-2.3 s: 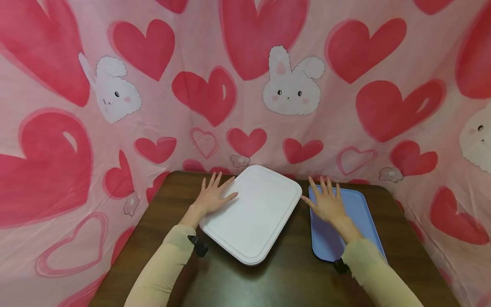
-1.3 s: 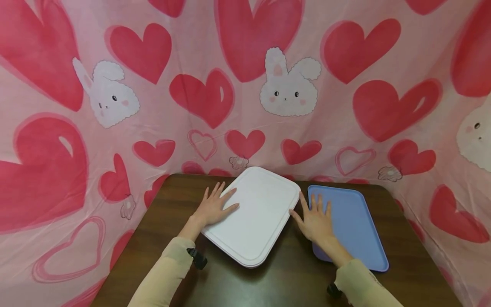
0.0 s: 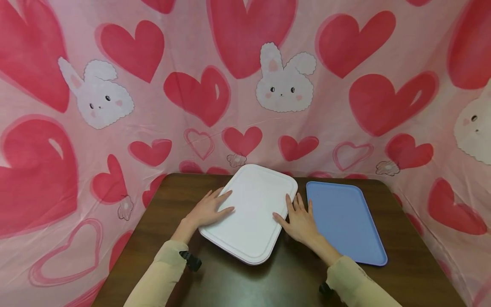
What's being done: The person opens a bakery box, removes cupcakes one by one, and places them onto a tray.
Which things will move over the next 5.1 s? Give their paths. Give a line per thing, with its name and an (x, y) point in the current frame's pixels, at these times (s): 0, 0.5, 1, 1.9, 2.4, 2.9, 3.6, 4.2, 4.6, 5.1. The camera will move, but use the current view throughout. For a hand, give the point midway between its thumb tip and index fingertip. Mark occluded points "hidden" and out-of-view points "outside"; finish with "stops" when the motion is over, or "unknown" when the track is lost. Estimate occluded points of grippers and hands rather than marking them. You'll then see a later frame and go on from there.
white box lid: (250, 212) (251, 210) (253, 208) (259, 206) (259, 205) stops
white plastic box: (250, 221) (251, 219) (253, 217) (259, 214) (259, 214) (260, 213) (264, 210) stops
left hand: (232, 201) (230, 204) (232, 207) (236, 212) (235, 210) (237, 209) (239, 214) (238, 210) (233, 198) (229, 192)
right hand: (281, 206) (281, 201) (283, 195) (284, 189) (285, 189) (285, 200) (286, 196) (286, 195) (292, 189) (292, 188)

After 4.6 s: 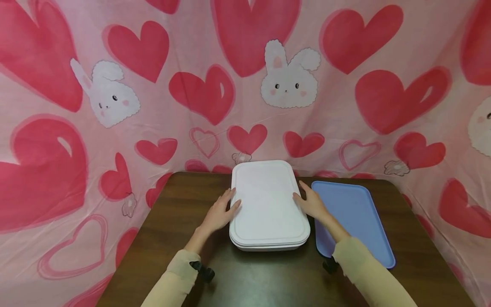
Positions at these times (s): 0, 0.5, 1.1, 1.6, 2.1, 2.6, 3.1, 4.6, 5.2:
white box lid: (267, 202) (267, 202) (267, 201) (266, 194) (261, 192) (246, 194) (230, 198) (192, 205) (195, 215)
left hand: (237, 196) (234, 190) (235, 192) (232, 185) (226, 185) (213, 187) (198, 190) (167, 201) (174, 210)
right hand: (297, 187) (297, 187) (297, 192) (297, 184) (294, 178) (280, 179) (263, 181) (212, 201) (217, 214)

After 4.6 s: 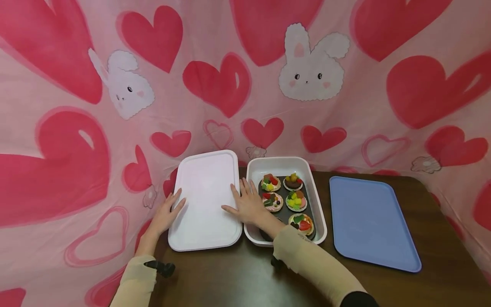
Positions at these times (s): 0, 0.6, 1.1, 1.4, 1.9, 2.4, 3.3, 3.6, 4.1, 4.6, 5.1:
white box lid: (206, 200) (209, 211) (209, 214) stops
left hand: (181, 195) (188, 204) (191, 207) (195, 207) (228, 205) (248, 212) (264, 224) stops
right hand: (226, 197) (231, 209) (231, 211) (229, 202) (259, 186) (281, 180) (289, 182) (290, 186) (292, 188) stops

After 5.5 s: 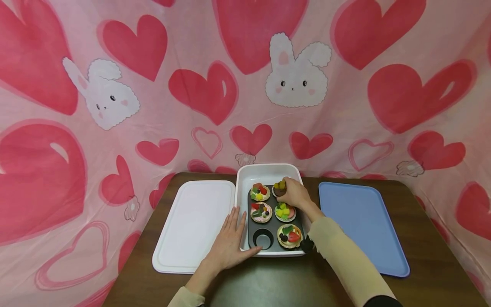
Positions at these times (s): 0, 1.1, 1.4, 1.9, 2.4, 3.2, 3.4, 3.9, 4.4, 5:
chocolate cupcake with fruit topping: (281, 188) (281, 185) (284, 184) (286, 186) (292, 187) (302, 187) (303, 187) (313, 182) (327, 187) (346, 194)
right hand: (280, 193) (280, 193) (282, 191) (286, 192) (291, 191) (302, 191) (303, 190) (309, 185) (326, 188) (345, 194)

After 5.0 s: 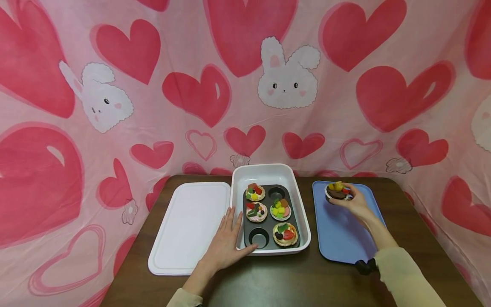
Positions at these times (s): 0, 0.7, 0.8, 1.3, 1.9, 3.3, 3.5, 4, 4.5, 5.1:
chocolate cupcake with fruit topping: (338, 192) (350, 194) (352, 195) (358, 190) stops
right hand: (337, 192) (352, 195) (354, 196) (362, 191) stops

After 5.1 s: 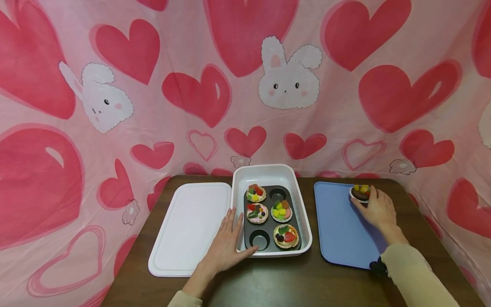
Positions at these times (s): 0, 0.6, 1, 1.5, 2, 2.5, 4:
right hand: (366, 194) (366, 195) (360, 194) (330, 200) (305, 207) (290, 213) (277, 212)

